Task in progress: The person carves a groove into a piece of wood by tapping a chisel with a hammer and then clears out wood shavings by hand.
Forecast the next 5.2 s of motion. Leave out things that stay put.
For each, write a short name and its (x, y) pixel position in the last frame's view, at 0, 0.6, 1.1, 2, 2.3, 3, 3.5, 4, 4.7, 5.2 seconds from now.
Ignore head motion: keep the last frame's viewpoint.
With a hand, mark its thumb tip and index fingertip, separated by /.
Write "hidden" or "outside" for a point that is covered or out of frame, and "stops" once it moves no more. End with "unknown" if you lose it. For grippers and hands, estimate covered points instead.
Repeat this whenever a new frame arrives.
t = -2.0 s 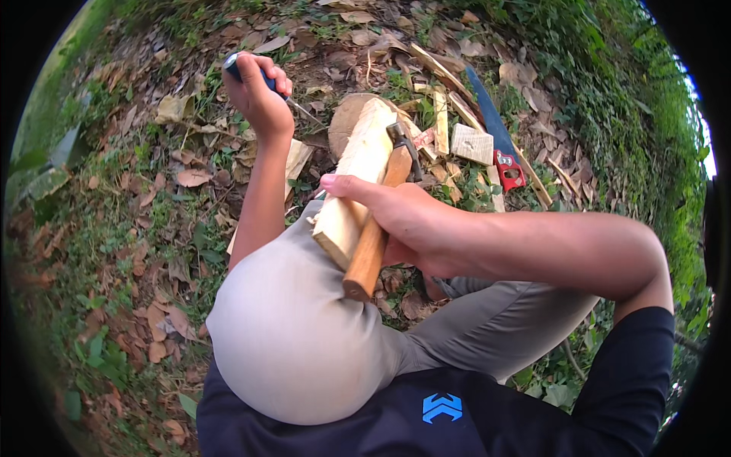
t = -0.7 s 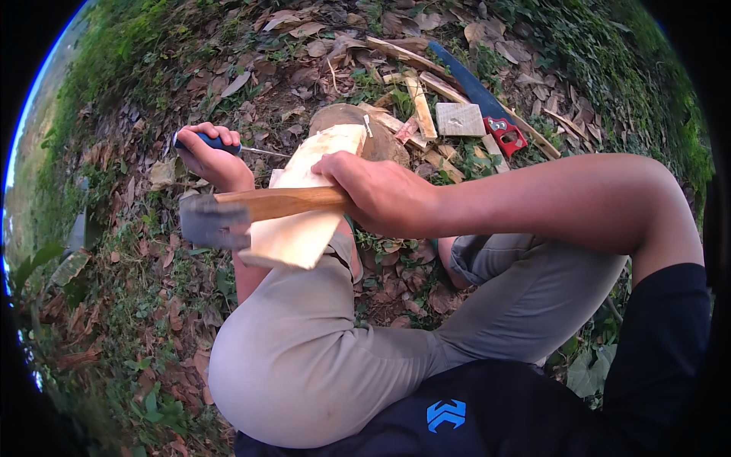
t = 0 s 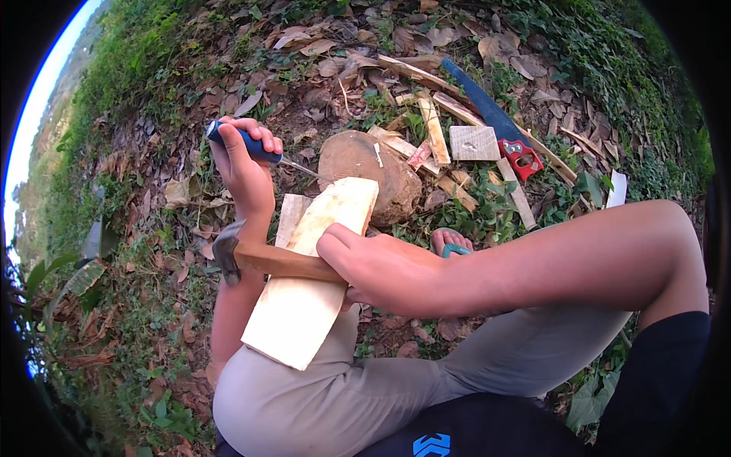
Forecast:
claw hammer with wooden handle: (291, 264) (418, 64) (436, 71) (415, 77) (421, 74) (421, 82) (384, 28) (299, 26) (325, 22) outside
chisel with blue handle: (265, 153) (268, 154) (275, 157) (277, 157) (273, 159) (286, 151) (290, 144) (295, 149) stops
left hand: (219, 127)/(238, 122) (233, 115)/(242, 116) (248, 118)/(251, 119) (249, 119)/(255, 116) (246, 126)/(245, 125) (260, 101)/(265, 111) (273, 87)/(276, 99) (287, 95)/(291, 105) (300, 99)/(300, 115) (295, 96)/(294, 115)
right hand: (357, 285)/(342, 260) (375, 134)/(432, 140) (407, 70)/(419, 73) (361, 65)/(382, 90) (362, 52)/(377, 80) (362, 58)/(375, 84) (390, 40)/(401, 43) (355, 45)/(366, 27) (353, 50)/(368, 25) (405, 36)/(374, 23)

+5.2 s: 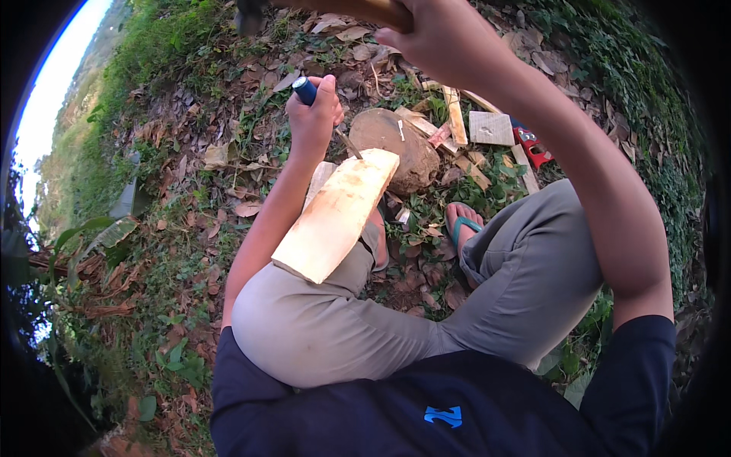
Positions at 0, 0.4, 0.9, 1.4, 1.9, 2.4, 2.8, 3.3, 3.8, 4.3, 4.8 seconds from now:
claw hammer with wooden handle: (337, 6) (356, 15) (326, 35) (352, 68) (330, 54) (319, 57) (343, 87) (308, 78) (335, 93) (354, 104) (305, 115)
chisel with blue handle: (329, 121) (335, 123) (330, 123) (330, 124) (329, 125) (326, 128) (325, 132) (322, 133) (322, 141) (326, 142) (323, 147)
left hand: (331, 77)/(330, 92) (342, 82)/(340, 97) (334, 80)/(330, 97) (333, 82)/(329, 99) (328, 89)/(325, 103) (322, 95)/(322, 108) (323, 99)/(320, 115) (320, 104)/(320, 113) (318, 109)/(320, 116) (322, 113)/(324, 124) (313, 123)/(320, 130)
right hand: (408, 37)/(388, 27) (403, 47)/(392, 35) (388, 71)/(392, 55) (401, 74)/(389, 65) (408, 78)/(375, 60) (404, 82)/(375, 68) (406, 93)/(379, 83) (393, 99)/(370, 85) (399, 106)/(381, 97) (402, 109)/(380, 97) (392, 116)/(368, 106)

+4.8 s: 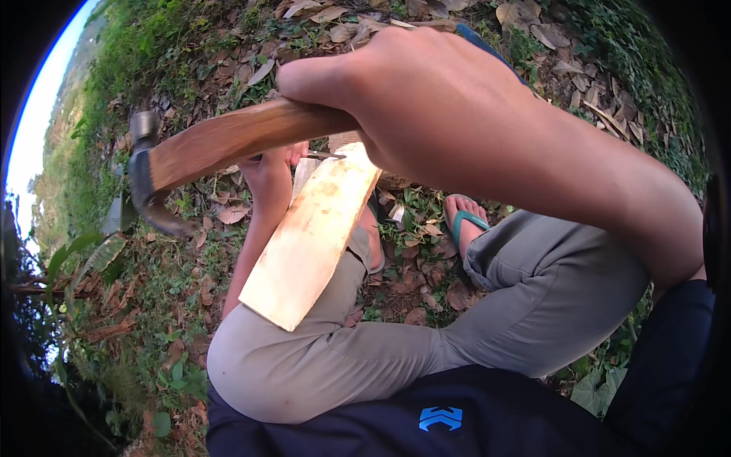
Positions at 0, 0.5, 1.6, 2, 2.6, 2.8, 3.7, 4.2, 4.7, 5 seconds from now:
claw hammer with wooden handle: (251, 128) (253, 120) (290, 125) (280, 127) (305, 150) (250, 143) (275, 142) (280, 126) (308, 140) (259, 104)
chisel with blue handle: (295, 153) (291, 154) (294, 161) (296, 155) (306, 163) (291, 159) (300, 157) (300, 152) (299, 150) (265, 150)
left hand: (279, 126)/(289, 132) (290, 128)/(287, 133) (293, 133)/(295, 131) (295, 136)/(292, 125) (302, 139)/(300, 131) (300, 138)/(295, 124) (305, 136)/(300, 123) (305, 130)/(309, 125) (312, 133)/(311, 125) (260, 125)/(260, 139)
right hand: (370, 115)/(335, 104) (373, 110)/(340, 97) (381, 116)/(355, 109) (376, 119)/(352, 116) (365, 126)/(340, 119) (355, 124)/(328, 117) (370, 125)/(339, 118) (391, 118)/(361, 105) (394, 118)/(362, 111) (370, 92)/(327, 77)

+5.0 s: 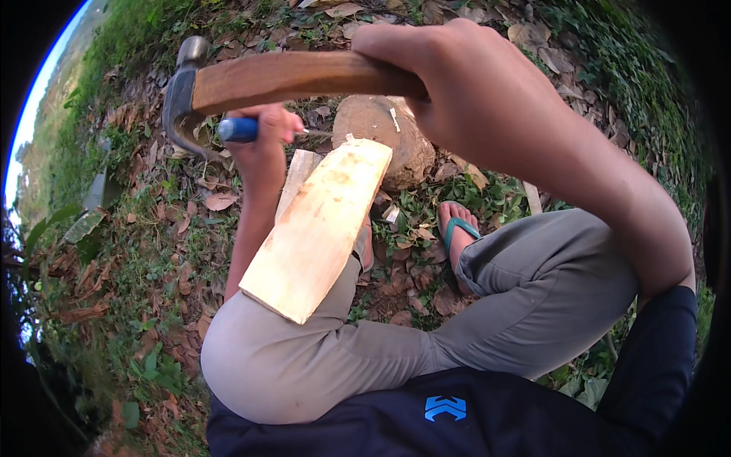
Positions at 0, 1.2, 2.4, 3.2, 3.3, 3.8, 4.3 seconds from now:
claw hammer with wooden handle: (297, 74) (371, 13) (499, 49) (418, 81) (409, 74) (509, 74) (504, 57)
chisel with blue handle: (276, 130) (323, 83) (323, 88) (262, 119) (282, 102) (312, 93) (325, 91)
left hand: (276, 103)/(273, 117) (335, 22)/(323, 41) (336, 27)/(324, 42) (237, 62)/(247, 91) (276, 45)/(278, 75) (329, 25)/(316, 50) (347, 31)/(332, 52)
right hand: (413, 84)/(376, 60) (454, 50)/(433, 43) outside (423, 114)/(432, 108) (421, 102)/(425, 98) (462, 49)/(476, 67) (466, 32)/(472, 38)

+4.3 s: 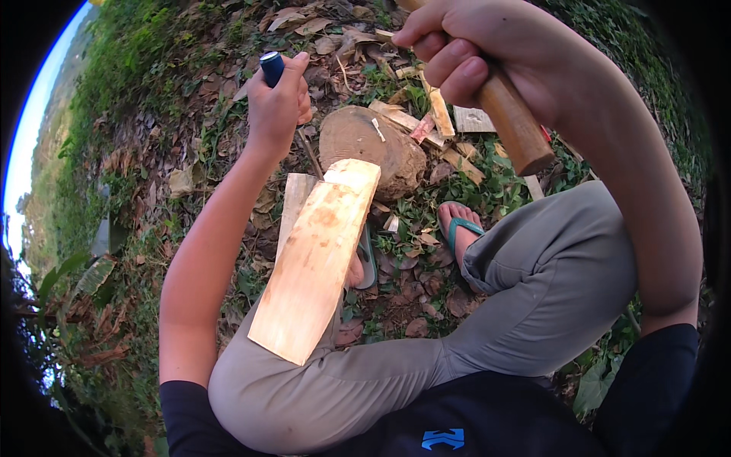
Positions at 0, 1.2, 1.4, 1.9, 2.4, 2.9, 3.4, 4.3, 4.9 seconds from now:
claw hammer with wooden handle: (463, 48) (356, 40) (360, 17) (320, 43) (297, 47) (267, 34) (245, 63) (277, 95) (254, 84)
chisel with blue handle: (296, 118) (308, 116) (307, 120) (301, 124) (292, 135) (278, 139) (280, 142) (276, 148) (275, 155)
left hand: (306, 54)/(295, 78) (330, 59)/(317, 74) (328, 59)/(314, 74) (315, 67)/(307, 80) (305, 78)/(299, 93) (276, 87)/(272, 103) (275, 94)/(271, 110) (271, 102)/(267, 120) (264, 109)/(262, 127)
right hand: (416, 30)/(424, 36) (393, 57)/(375, 46) (398, 58)/(377, 48) (391, 73)/(362, 60) (389, 72)/(348, 49) (367, 74)/(332, 57) (355, 99)/(328, 87) (357, 100)/(324, 82) (350, 100)/(319, 81)

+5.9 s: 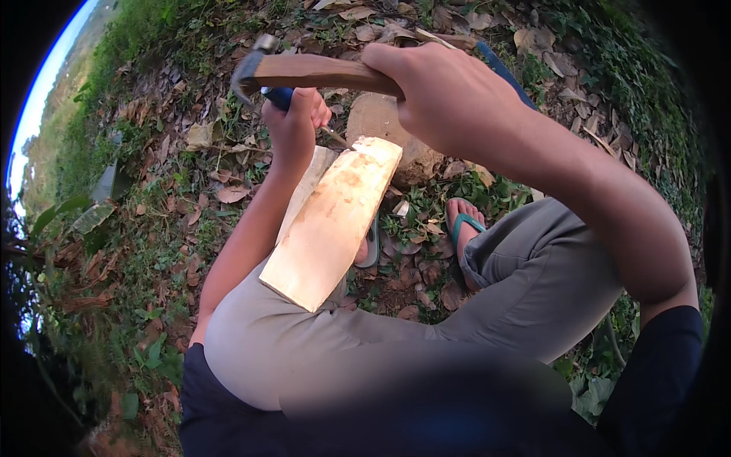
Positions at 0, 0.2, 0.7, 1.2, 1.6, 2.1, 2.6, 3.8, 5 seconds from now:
claw hammer with wooden handle: (329, 73) (320, 66) (327, 47) (339, 30) (340, 72) (336, 75) (322, 74) (331, 95) (277, 120)
chisel with blue handle: (311, 119) (313, 118) (309, 121) (314, 120) (315, 122) (314, 124) (312, 126) (312, 137) (309, 148)
left hand: (312, 77)/(312, 90) (311, 77)/(310, 91) (314, 77)/(310, 94) (321, 77)/(317, 91) (320, 80)/(319, 97) (315, 85)/(313, 104) (310, 90)/(307, 114) (304, 111)/(309, 127) (302, 124)/(315, 138)
right hand: (402, 89)/(381, 68) (399, 88)/(378, 71) (398, 67)/(372, 45) (407, 50)/(391, 40) (428, 61)/(393, 49) (414, 70)/(385, 58) (413, 85)/(382, 68) (407, 97)/(379, 92) (386, 116)/(362, 111)

